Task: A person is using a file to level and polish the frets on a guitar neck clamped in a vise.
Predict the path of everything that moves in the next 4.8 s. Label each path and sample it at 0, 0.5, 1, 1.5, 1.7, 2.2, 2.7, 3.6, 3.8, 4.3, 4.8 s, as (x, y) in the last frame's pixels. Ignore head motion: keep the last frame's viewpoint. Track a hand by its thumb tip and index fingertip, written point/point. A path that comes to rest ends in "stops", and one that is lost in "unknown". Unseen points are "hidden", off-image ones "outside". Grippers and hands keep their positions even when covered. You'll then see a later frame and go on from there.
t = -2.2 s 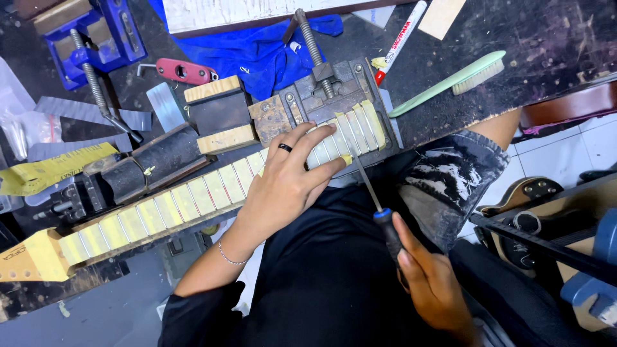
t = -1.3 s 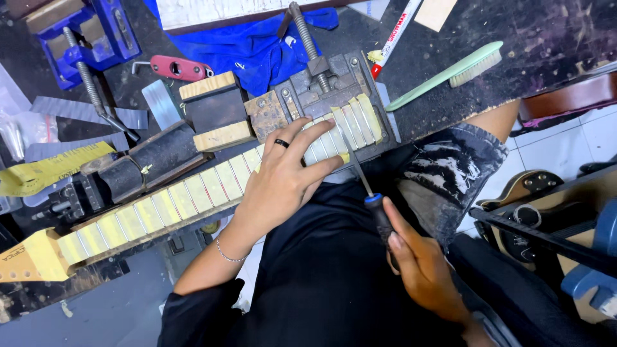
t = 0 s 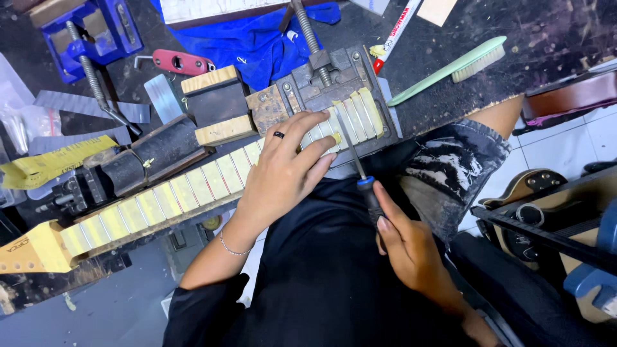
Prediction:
metal file with black and blue handle: (365, 184) (381, 214) (366, 185) (380, 212) (366, 181) (368, 185) (376, 202) (379, 205) (367, 185) (368, 184) (361, 171)
right hand: (384, 227)/(376, 187) (387, 250)/(381, 222) (378, 228)/(373, 199) (394, 260)/(392, 213) (374, 233)/(379, 190) (375, 234)/(378, 192) (383, 245)/(386, 204) (391, 249)/(390, 205) (376, 233)/(381, 195) (378, 235)/(381, 194) (370, 222)/(375, 179)

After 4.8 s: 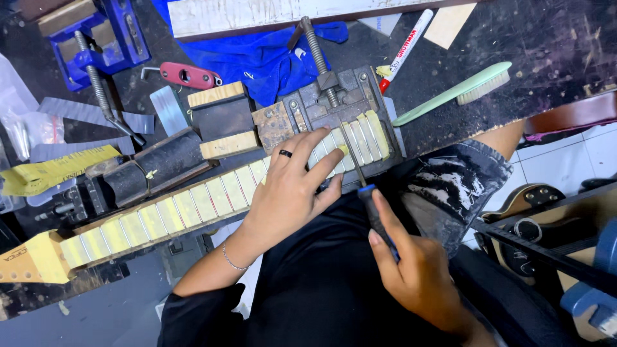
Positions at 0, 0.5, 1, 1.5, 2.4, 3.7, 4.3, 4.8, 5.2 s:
metal file with black and blue handle: (366, 192) (367, 188) (373, 195) (372, 193) (376, 216) (383, 227) (383, 222) (376, 207) (362, 209)
right hand: (375, 244)/(380, 201) (381, 238)/(381, 193) (398, 231)/(383, 190) (395, 233)/(382, 189) (382, 262)/(387, 222) (390, 272)/(394, 230) (405, 265)/(396, 221) (401, 244)/(387, 203) (378, 248)/(374, 206)

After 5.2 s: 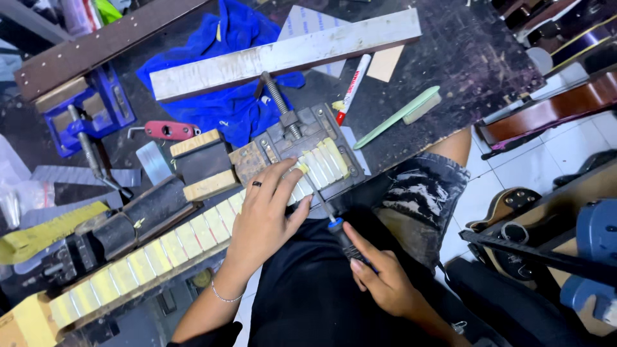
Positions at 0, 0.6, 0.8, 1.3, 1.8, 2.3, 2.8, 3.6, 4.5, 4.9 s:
metal file with black and blue handle: (335, 226) (332, 227) (333, 224) (332, 223) (338, 220) (395, 182) (434, 106) (356, 224) (359, 246) (350, 242)
left hand: (311, 198)/(302, 178) (307, 196)/(305, 179) (306, 197)/(303, 180) (307, 197)/(303, 177) (310, 197)/(303, 175) (310, 199)/(298, 167) (310, 199)/(300, 165) (313, 197)/(297, 164) (310, 200)/(308, 197) (309, 201)/(309, 197)
right hand: (355, 260)/(347, 222) (345, 268)/(340, 226) (345, 263)/(345, 220) (344, 260)/(343, 215) (356, 257)/(350, 218) (402, 224)/(409, 186) (424, 143)/(445, 114) (377, 264)/(372, 229) (370, 286)/(365, 254) (364, 282)/(362, 246)

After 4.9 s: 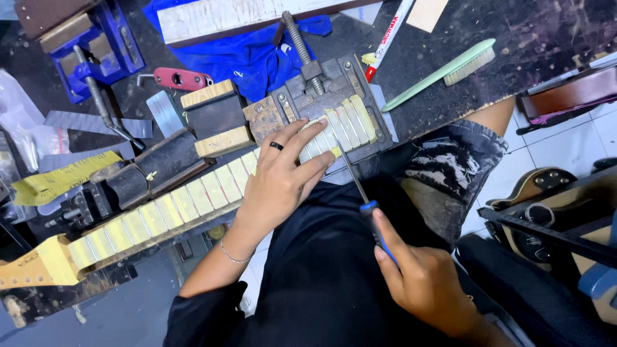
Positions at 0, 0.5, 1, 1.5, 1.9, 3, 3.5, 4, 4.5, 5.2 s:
metal file with black and blue handle: (368, 208) (375, 199) (376, 214) (371, 193) (378, 216) (380, 214) (381, 217) (367, 191) (387, 201) (375, 212)
right hand: (380, 250)/(381, 213) (388, 244)/(388, 204) (387, 258)/(388, 220) (386, 239)/(382, 197) (393, 262)/(391, 221) (394, 259)/(393, 222) (396, 263)/(393, 224) (379, 236)/(379, 202) (414, 238)/(401, 201) (403, 244)/(387, 214)

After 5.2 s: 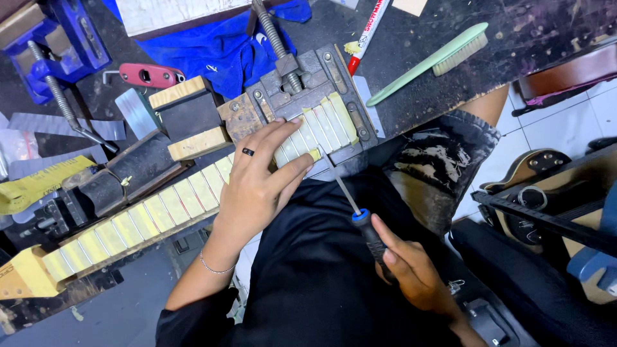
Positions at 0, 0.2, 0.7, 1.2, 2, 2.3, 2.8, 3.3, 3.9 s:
metal file with black and blue handle: (361, 218) (344, 193) (342, 183) (347, 179) (342, 184) (352, 188) (394, 180) (404, 192) (403, 180)
left hand: (305, 164)/(308, 158) (309, 163)/(303, 153) (311, 164)/(301, 150) (307, 161)/(298, 151) (309, 164)/(300, 151) (307, 163)/(298, 151) (311, 170)/(297, 148) (320, 172)/(303, 142) (317, 163)/(299, 133)
right hand: (388, 252)/(373, 219) (368, 236)/(355, 200) (368, 223)/(358, 186) (370, 217)/(360, 178) (364, 221)/(356, 182) (383, 220)/(366, 184) (411, 225)/(404, 182) (421, 222)/(417, 192) (416, 211)/(412, 183)

